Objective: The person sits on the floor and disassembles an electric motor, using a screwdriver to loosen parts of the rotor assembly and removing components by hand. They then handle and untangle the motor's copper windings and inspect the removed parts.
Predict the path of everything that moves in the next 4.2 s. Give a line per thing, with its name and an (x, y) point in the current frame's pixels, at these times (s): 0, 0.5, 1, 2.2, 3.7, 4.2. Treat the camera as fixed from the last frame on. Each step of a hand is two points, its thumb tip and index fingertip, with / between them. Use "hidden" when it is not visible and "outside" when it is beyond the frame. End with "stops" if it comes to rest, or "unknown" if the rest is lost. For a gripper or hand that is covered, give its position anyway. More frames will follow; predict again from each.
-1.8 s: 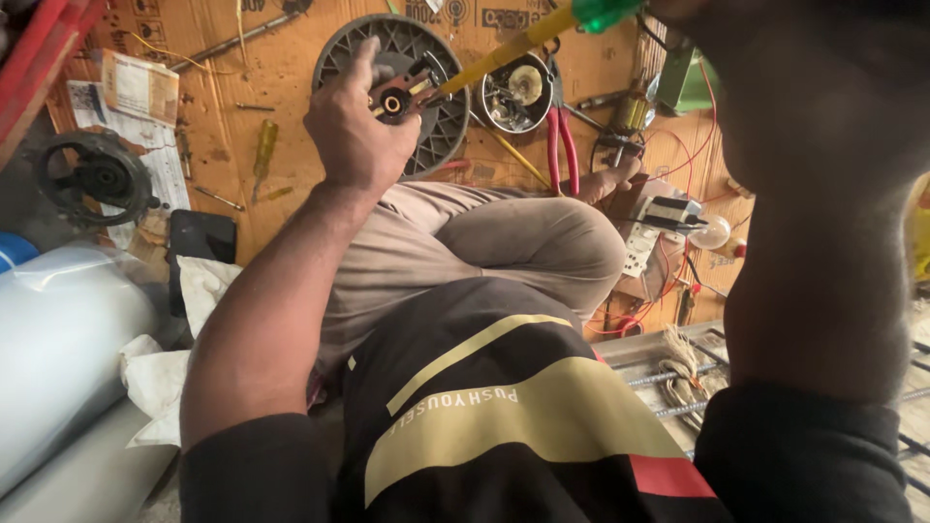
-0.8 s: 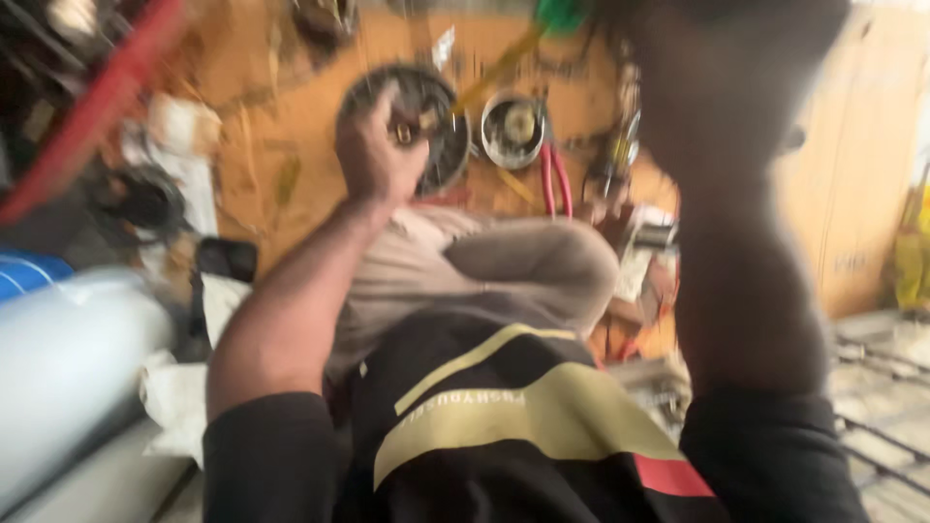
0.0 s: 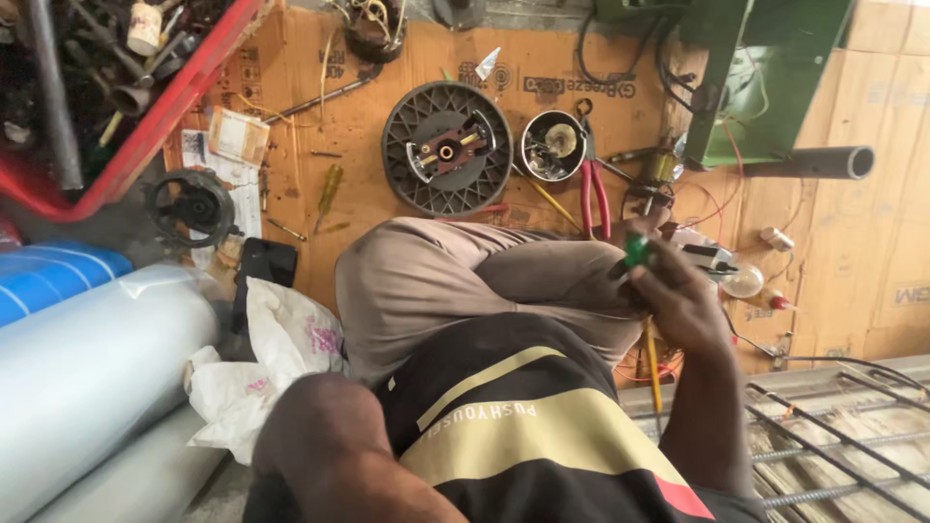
green-handled screwdriver with yellow shaft: (647, 312) (593, 317) (572, 319) stops
metal motor end bracket with red-brown plate: (448, 151) (448, 151) (448, 151) (457, 179) (426, 178) (422, 165)
right hand: (641, 272)/(634, 237) (576, 295)/(576, 263) (577, 257)/(573, 228) (518, 176)/(503, 168) (481, 189)/(481, 179) (477, 190)/(469, 174)

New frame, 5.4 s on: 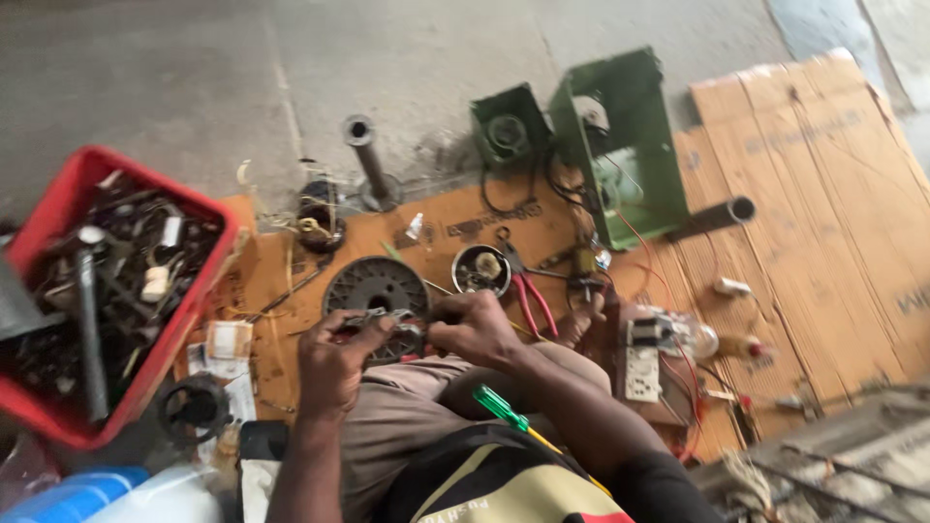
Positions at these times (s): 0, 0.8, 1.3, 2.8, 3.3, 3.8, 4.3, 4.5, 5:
metal motor end bracket with red-brown plate: (387, 324) (395, 322) (402, 314) (393, 312) (400, 297) (392, 312) (391, 318) (391, 319) (402, 313)
left hand: (384, 326)/(377, 323) (392, 313)/(392, 315) (396, 305)/(394, 305) (393, 320)/(376, 296) (395, 307)/(384, 284) (408, 323)/(406, 320) (408, 325)/(406, 317) (408, 329)/(405, 320) (431, 320)/(421, 314)
right hand: (436, 330)/(427, 326) (441, 328)/(433, 326) (449, 314)/(442, 315) (454, 304)/(452, 322) (440, 322)/(431, 326) (425, 342)/(424, 346) (426, 339)/(421, 345) (424, 341)/(421, 347) (442, 340)/(433, 347)

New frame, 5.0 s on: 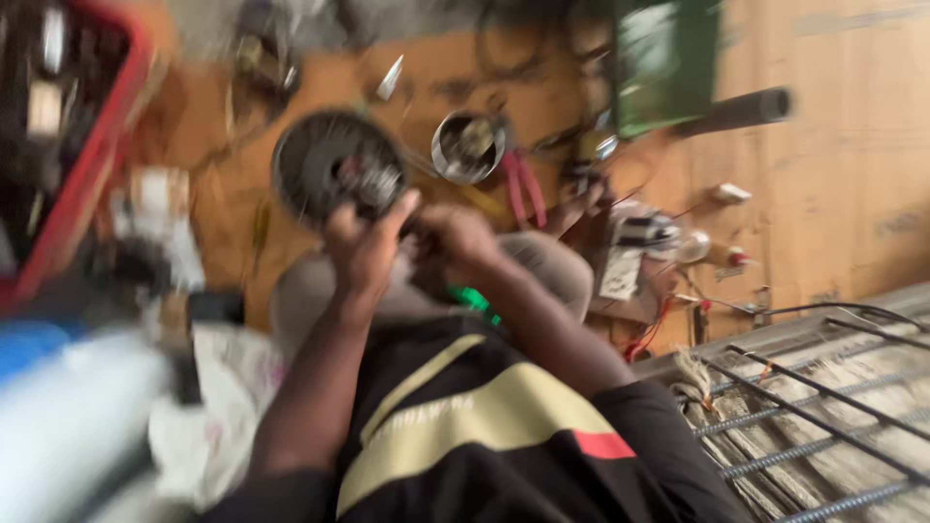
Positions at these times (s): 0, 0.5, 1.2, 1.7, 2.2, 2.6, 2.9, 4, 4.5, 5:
metal motor end bracket with red-brown plate: (372, 185) (379, 176) (383, 182) (355, 174) (335, 163) (358, 162) (363, 163) (379, 199) (379, 228) (368, 227)
left hand: (407, 197)/(395, 189) (410, 184)/(392, 186) (413, 184)/(401, 192) (388, 182)/(373, 174) (366, 173)/(349, 175) (382, 173)/(361, 181) (384, 171)/(365, 178) (387, 230)/(382, 201) (370, 262)/(378, 214) (342, 222)/(366, 206)
right hand: (417, 221)/(406, 227) (439, 207)/(425, 219) (428, 206)/(423, 217) (481, 197)/(474, 202) (447, 191)/(438, 189) (403, 206)/(391, 209) (407, 209)/(397, 207) (442, 195)/(429, 174) (433, 218)/(419, 200) (435, 216)/(425, 201)

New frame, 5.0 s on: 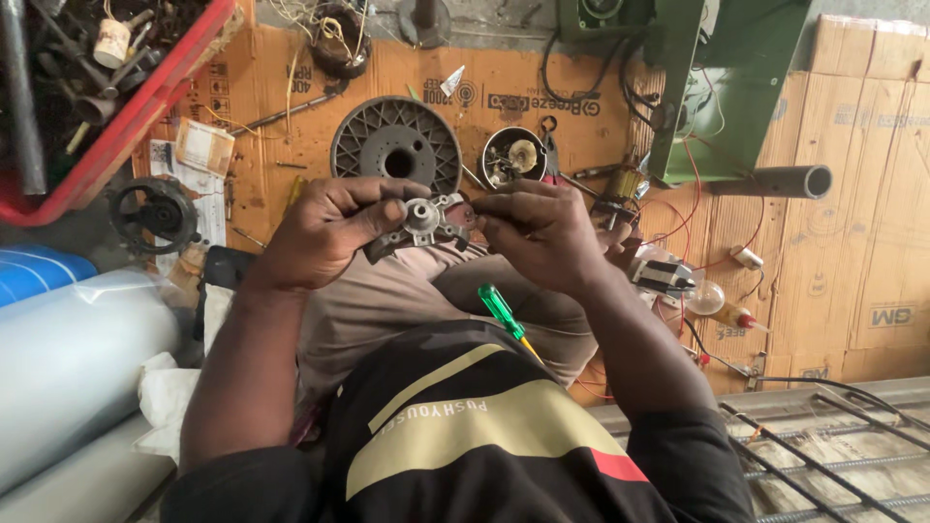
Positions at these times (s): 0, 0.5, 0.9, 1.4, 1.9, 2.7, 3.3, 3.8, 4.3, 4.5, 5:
metal motor end bracket with red-brown plate: (421, 219) (422, 200) (426, 185) (432, 197) (387, 247) (381, 264) (370, 291) (368, 298) (345, 295) (336, 291) (328, 277)
left hand: (401, 210)/(424, 199) (394, 166)/(408, 182) (387, 156)/(403, 164) (400, 165)/(416, 167) (366, 223)/(383, 222) (356, 249)/(372, 240) (347, 277)/(362, 263) (348, 285)/(363, 272) (315, 278)/(329, 269) (303, 271)/(317, 263) (284, 259)/(298, 254)
right hand: (487, 222)/(480, 206) (486, 205)/(479, 204) (493, 192)/(483, 191) (501, 197)/(488, 196) (440, 249)/(425, 249) (425, 259)/(406, 265) (423, 293)/(414, 301) (415, 302)/(408, 309) (400, 305)/(389, 312) (397, 301)/(390, 308) (402, 284)/(391, 294)

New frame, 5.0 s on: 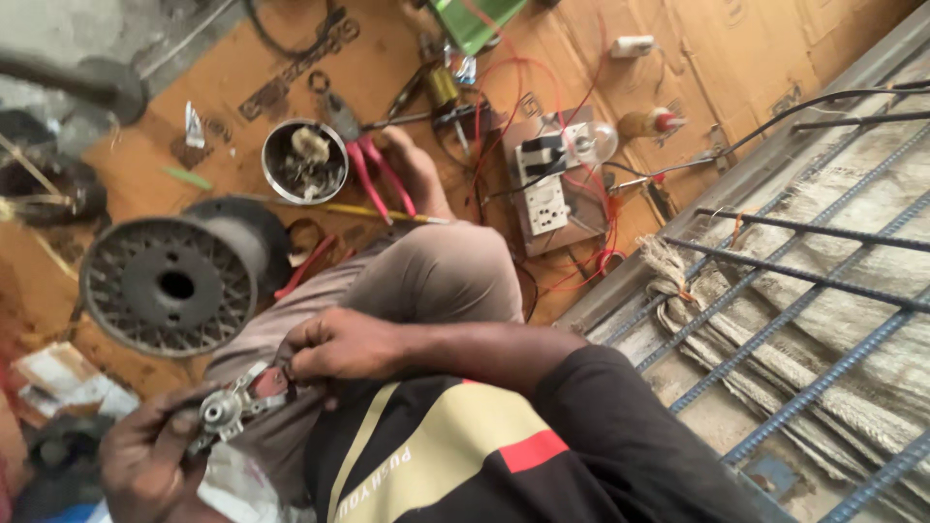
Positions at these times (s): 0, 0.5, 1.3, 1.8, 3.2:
metal motor end bracket with red-brown plate: (230, 408) (269, 374) (296, 367) (312, 327) (293, 354)
left hand: (191, 415)/(204, 396) (290, 423)/(259, 345) (315, 395)/(296, 337) (338, 349)/(310, 306) (242, 360)/(303, 324)
right hand: (286, 374)/(288, 386) (325, 332)/(316, 331) (353, 320)/(336, 315) (362, 279)/(343, 266) (360, 276)/(346, 264)

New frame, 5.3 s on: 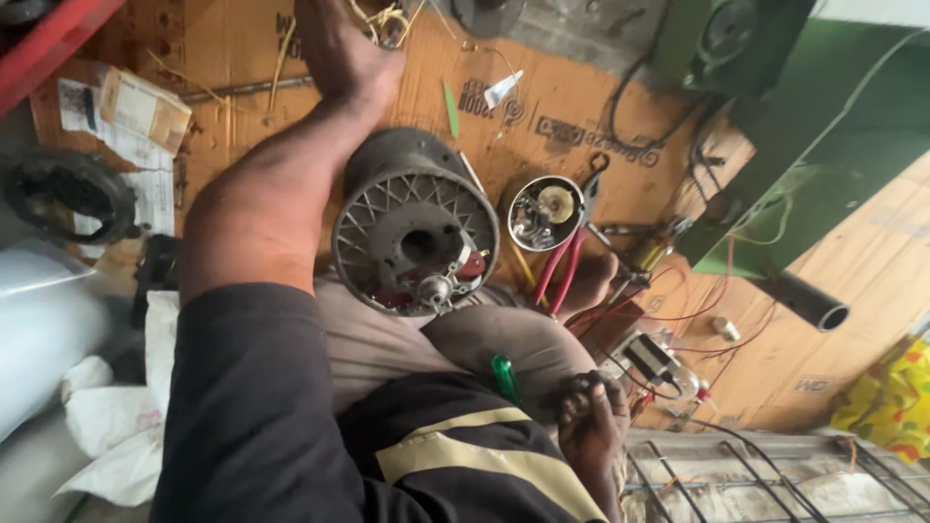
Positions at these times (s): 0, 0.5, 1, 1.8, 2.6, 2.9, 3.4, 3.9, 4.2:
metal motor end bracket with red-brown plate: (433, 283) (433, 283) (522, 292) (588, 327) (566, 280) (570, 291) (584, 368) (567, 342) (577, 307)
motor stator with copper windings and yellow wires: hidden hidden (336, 237) (415, 273) stops
right hand: (602, 386)/(598, 375) (538, 361)/(554, 305) (518, 309)/(536, 263) (580, 355)/(610, 303) (605, 303)/(615, 259) (595, 307)/(617, 261) (562, 364)/(587, 315) (542, 326)/(554, 298) (554, 313)/(584, 269)

